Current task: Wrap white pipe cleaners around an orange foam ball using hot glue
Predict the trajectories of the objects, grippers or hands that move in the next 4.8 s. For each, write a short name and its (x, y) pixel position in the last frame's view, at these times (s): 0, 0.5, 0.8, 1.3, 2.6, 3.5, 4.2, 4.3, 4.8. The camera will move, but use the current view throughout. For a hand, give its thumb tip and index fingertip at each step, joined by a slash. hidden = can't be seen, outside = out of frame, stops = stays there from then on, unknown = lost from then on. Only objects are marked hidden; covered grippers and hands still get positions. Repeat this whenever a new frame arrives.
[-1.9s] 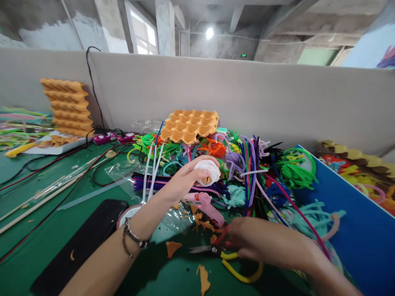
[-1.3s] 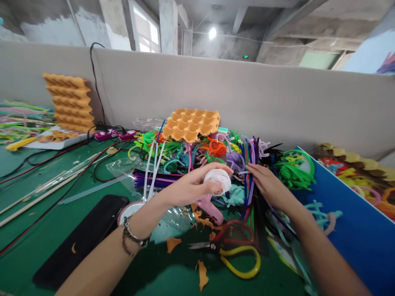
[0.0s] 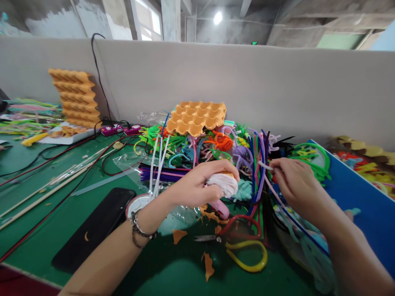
orange foam ball wrapped in white pipe cleaners: (223, 184) (221, 181) (219, 184) (212, 174) (189, 223) stops
short white pipe cleaner: (266, 166) (267, 168) (266, 171) (268, 175) (253, 176) (244, 214) hidden hidden hidden
long white pipe cleaner: (161, 165) (161, 165) (161, 165) (161, 165) (158, 175) (73, 93) (197, 252) (196, 255) (193, 263)
left hand: (221, 195)/(237, 186) (223, 188)/(234, 180) (219, 192)/(231, 189) (222, 170)/(225, 170) (147, 207)/(152, 210) (124, 132)/(138, 131) (205, 253)/(198, 275) (203, 252)/(181, 279) (205, 256)/(175, 279)
right hand: (273, 169)/(265, 172) (273, 174)/(268, 177) (273, 177)/(266, 179) (276, 179)/(267, 181) (266, 182)/(249, 172) (250, 198)/(240, 196) (211, 261)/(205, 258) (211, 263)/(198, 257) (227, 284)/(207, 252)

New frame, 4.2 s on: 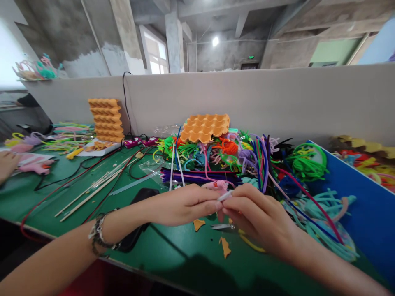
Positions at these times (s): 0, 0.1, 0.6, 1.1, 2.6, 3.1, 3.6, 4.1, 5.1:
short white pipe cleaner: (226, 196) (225, 195) (220, 207) (233, 236) (232, 230) (229, 231) (223, 219) (229, 229) (228, 256)
long white pipe cleaner: (219, 200) (219, 200) (217, 207) (230, 238) (161, 178) (160, 183) (144, 191) (129, 139) (142, 167)
left hand: (223, 207)/(220, 222) (222, 206)/(210, 222) (223, 209)/(206, 225) (234, 239)/(215, 253) (222, 225)/(209, 237) (221, 230)/(205, 245) (215, 221)/(198, 238) (219, 223)/(204, 228) (225, 266)/(199, 284)
right hand: (227, 209)/(224, 213) (228, 210)/(219, 210) (238, 215)/(225, 212) (233, 228)/(231, 242) (228, 224)/(237, 250) (228, 230)/(239, 255) (237, 224)/(230, 231) (230, 225)/(237, 251) (250, 259)/(233, 254)

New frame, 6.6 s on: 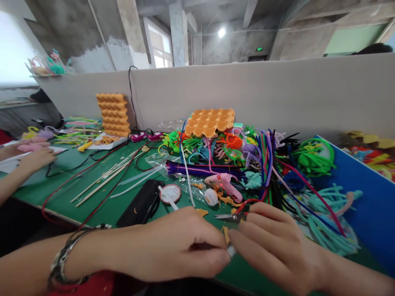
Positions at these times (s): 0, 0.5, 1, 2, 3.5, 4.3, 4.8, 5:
short white pipe cleaner: (231, 251) (229, 242) (223, 222) (223, 229) (228, 231) (223, 231) (232, 231) (227, 204)
long white pipe cleaner: (172, 203) (125, 147) hidden hidden (152, 173) (157, 182) (132, 162) (153, 167)
left hand: (227, 257)/(198, 273) (218, 242)/(209, 236) (221, 226)/(202, 249) (218, 237)/(203, 257) (217, 228)/(208, 232) (211, 223)/(200, 242) (214, 232)/(217, 213) (213, 205)/(208, 208)
right hand: (254, 254)/(232, 245) (237, 238)/(249, 265) (243, 231)/(229, 223) (238, 227)/(231, 233) (225, 226)/(243, 243) (237, 233)/(257, 253) (237, 240)/(247, 245) (231, 203)/(242, 223)

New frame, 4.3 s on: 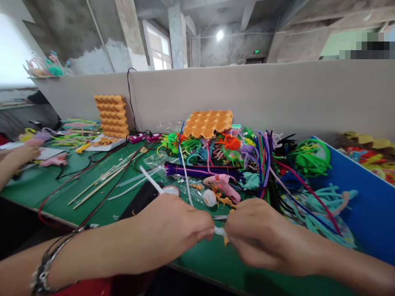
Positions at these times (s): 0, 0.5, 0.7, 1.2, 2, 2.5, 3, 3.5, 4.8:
orange foam ball wrapped in white pipe cleaners: (209, 198) (209, 198) (209, 198) (209, 198) (210, 198) (207, 193) (201, 175) (201, 173) (196, 173)
short white pipe cleaner: (220, 232) (228, 231) (224, 204) (222, 175) (290, 131) hidden hidden hidden hidden
long white pipe cleaner: (154, 183) (129, 163) (151, 169) (242, 162) (260, 179) (233, 187) (230, 181) (257, 209) (264, 214)
pink hot glue gun: (222, 184) (222, 184) (222, 184) (222, 184) (222, 184) (223, 182) (224, 173) (238, 160) (242, 164)
left hand: (208, 224)/(197, 243) (211, 232)/(214, 214) (210, 205)/(205, 208) (218, 180)/(218, 201) (214, 205)/(208, 193) (209, 199)/(208, 190) (199, 181)/(195, 172) (202, 181)/(198, 167) (193, 168)/(201, 173)
right hand: (234, 233)/(253, 253) (233, 240)/(244, 245) (228, 203)/(239, 223) (227, 170)/(220, 172) (282, 144)/(280, 154) (230, 188)/(227, 189) (229, 184)/(229, 189) (233, 176)/(241, 181) (238, 181)/(251, 192)

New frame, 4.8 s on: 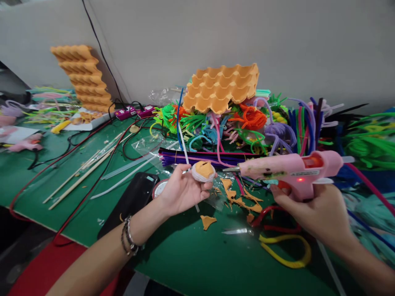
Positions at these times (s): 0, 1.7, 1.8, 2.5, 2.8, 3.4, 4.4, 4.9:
orange foam ball wrapped in white pipe cleaners: (203, 171) (211, 186) (211, 186) (213, 187) (214, 189) (212, 187) (216, 191) (215, 190)
long white pipe cleaner: (328, 261) (307, 185) (307, 185) (309, 183) (309, 182) (310, 183) (312, 180) (314, 181)
pink hot glue gun: (294, 171) (281, 178) (281, 178) (283, 175) (283, 174) (283, 176) (285, 174) (286, 174)
left hand: (198, 163)/(210, 170) (214, 176)/(212, 186) (215, 176)/(212, 186) (217, 180)/(214, 184) (216, 181)/(216, 185) (216, 177)/(214, 186) (222, 189)/(216, 182) (222, 189)/(217, 181)
right hand: (271, 187)/(295, 210) (275, 189)/(297, 209) (278, 190)/(299, 210) (282, 189)/(300, 208) (279, 188)/(300, 206) (270, 189)/(303, 210) (281, 188)/(303, 203) (285, 188)/(304, 205)

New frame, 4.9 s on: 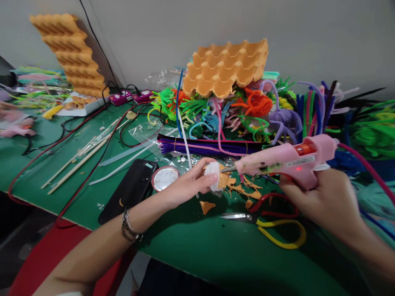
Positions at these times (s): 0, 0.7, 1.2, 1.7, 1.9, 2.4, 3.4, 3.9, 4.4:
long white pipe cleaner: (322, 167) (321, 165) (325, 163) (327, 162) (327, 162) (329, 160) (339, 161) (339, 161) (346, 161)
pink hot glue gun: (293, 160) (293, 158) (296, 155) (297, 154) (297, 154) (299, 153) (306, 153) (306, 154) (311, 153)
left hand: (223, 175)/(217, 168) (226, 187)/(220, 167) (224, 188)/(221, 165) (225, 188)/(223, 164) (223, 188)/(221, 163) (223, 194)/(222, 165) (222, 198)/(216, 172) (224, 199)/(209, 171) (221, 197)/(205, 168)
right hand: (289, 174)/(308, 191) (290, 173)/(310, 193) (289, 169)/(315, 194) (293, 168)/(314, 191) (295, 169)/(318, 193) (294, 169)/(324, 189) (295, 170)/(324, 190) (298, 172)/(329, 189) (302, 171)/(328, 189)

